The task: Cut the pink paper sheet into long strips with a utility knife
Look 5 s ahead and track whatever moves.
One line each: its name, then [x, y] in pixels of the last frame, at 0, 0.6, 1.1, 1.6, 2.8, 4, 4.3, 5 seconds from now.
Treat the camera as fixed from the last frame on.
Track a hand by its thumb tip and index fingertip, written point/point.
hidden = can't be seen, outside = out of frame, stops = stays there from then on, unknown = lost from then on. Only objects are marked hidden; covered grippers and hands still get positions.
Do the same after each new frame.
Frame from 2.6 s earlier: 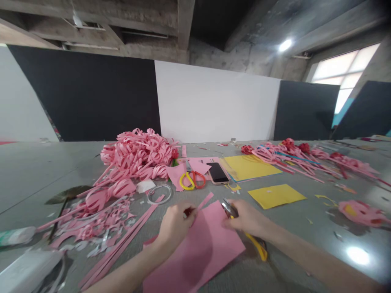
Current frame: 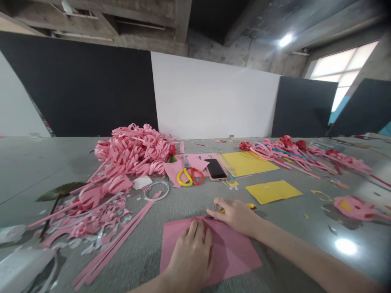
yellow utility knife: [233, 209] [234, 209] [236, 209] [237, 209] [240, 208] [239, 231] [240, 233] [240, 235]
left hand: [208, 244]/[210, 231] [206, 245]/[209, 231] [206, 245]/[209, 231] [205, 246]/[208, 231] [205, 245]/[209, 231] [202, 239]/[207, 222] [201, 223]/[206, 217] [206, 210]/[204, 208]
right hand: [219, 215]/[209, 211] [220, 213]/[208, 211] [222, 213]/[210, 211] [221, 214]/[212, 212] [223, 214]/[216, 212] [221, 199]/[221, 209] [222, 201]/[224, 212] [220, 200]/[222, 214]

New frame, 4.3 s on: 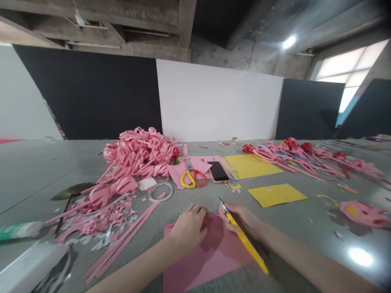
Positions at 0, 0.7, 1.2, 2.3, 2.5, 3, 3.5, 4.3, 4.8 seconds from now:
pink paper sheet: [206, 250] [208, 251] [209, 250] [218, 253] stops
yellow utility knife: [243, 234] [242, 237] [242, 236] [234, 211] [233, 212] [235, 213] [236, 213] stops
left hand: [204, 224]/[209, 218] [209, 212]/[207, 210] [198, 240]/[202, 233] [203, 247]/[210, 231] stops
right hand: [224, 202]/[226, 214] [222, 202]/[225, 216] [222, 205]/[223, 215] [221, 215]/[209, 210] [220, 215]/[209, 211] [221, 216]/[209, 213] [221, 216]/[210, 213] stops

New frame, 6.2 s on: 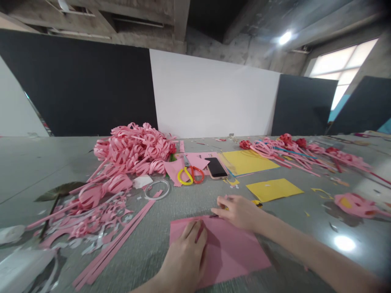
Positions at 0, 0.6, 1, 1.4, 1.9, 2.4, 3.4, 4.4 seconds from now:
yellow utility knife: [239, 208] [240, 207] [241, 227] [245, 230] stops
left hand: [201, 248]/[207, 230] [201, 248]/[208, 232] [201, 245]/[207, 229] [207, 220]/[210, 218] [210, 214]/[211, 217] [210, 215]/[211, 217] [208, 214]/[208, 217] [195, 245]/[202, 236]
right hand: [222, 212]/[214, 211] [222, 212]/[215, 210] [219, 200]/[220, 209] [222, 202]/[224, 213] [222, 203]/[223, 213] [221, 203]/[223, 213] [221, 204]/[225, 217] [223, 204]/[224, 212]

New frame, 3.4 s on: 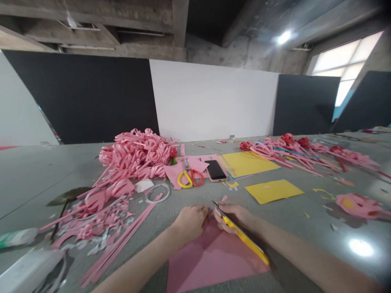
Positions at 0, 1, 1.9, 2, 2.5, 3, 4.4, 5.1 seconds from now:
yellow utility knife: [241, 234] [240, 233] [227, 208] [227, 207] [226, 213] [225, 215] [231, 213] [232, 232]
left hand: [207, 217]/[207, 219] [193, 247]/[201, 238] [197, 252]/[202, 237] [198, 254]/[202, 238] [199, 253]/[203, 235] [198, 254]/[203, 236] [197, 256]/[202, 236] [198, 228]/[201, 223]
right hand: [218, 206]/[222, 219] [221, 206]/[221, 215] [219, 194]/[215, 199] [216, 204]/[209, 202] [217, 217]/[205, 212] [216, 219]/[204, 214] [220, 216]/[211, 215] [217, 201]/[216, 212]

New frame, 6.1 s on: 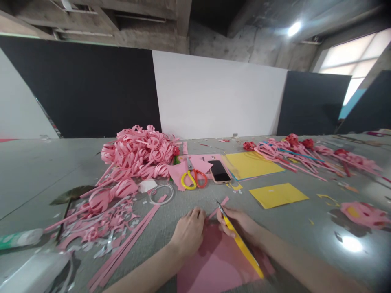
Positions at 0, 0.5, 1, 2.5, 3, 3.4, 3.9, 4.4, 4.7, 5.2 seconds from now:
yellow utility knife: [239, 239] [238, 241] [235, 209] [231, 218] [233, 217] [233, 217] [240, 214] [237, 244] stops
left hand: [201, 221]/[204, 220] [187, 255]/[199, 240] [199, 259]/[206, 241] [195, 260]/[206, 237] [196, 260]/[206, 238] [197, 259]/[206, 237] [196, 261]/[207, 243] [199, 231]/[202, 224] [203, 224]/[206, 224] [201, 221]/[202, 222]
right hand: [222, 207]/[223, 221] [221, 210]/[221, 219] [223, 208]/[215, 205] [219, 223]/[205, 220] [220, 221]/[208, 219] [221, 221]/[209, 220] [227, 214]/[216, 212] [219, 212]/[218, 221] stops

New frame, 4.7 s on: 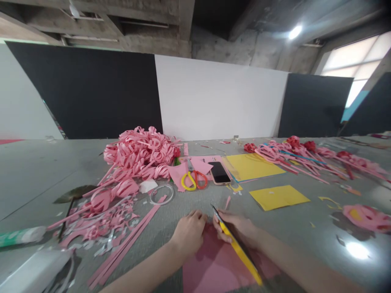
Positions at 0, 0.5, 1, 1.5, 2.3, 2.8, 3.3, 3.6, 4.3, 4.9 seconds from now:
yellow utility knife: [237, 246] [237, 245] [235, 243] [234, 243] [233, 242] [233, 242] [231, 207] [224, 212] [226, 216] [226, 216]
left hand: [202, 224]/[206, 225] [201, 222]/[202, 223] [203, 243]/[208, 233] [204, 259]/[203, 240] [198, 255]/[199, 237] [197, 259]/[199, 237] [202, 266]/[202, 240] [203, 265]/[203, 240] [199, 265]/[202, 236] [200, 266]/[203, 237]
right hand: [218, 212]/[218, 224] [217, 212]/[218, 223] [217, 210]/[216, 221] [217, 212]/[216, 223] [217, 217]/[215, 221] [217, 217]/[215, 222] [224, 198]/[214, 194] [211, 218]/[201, 209] [214, 222]/[207, 218] [216, 221]/[207, 219]

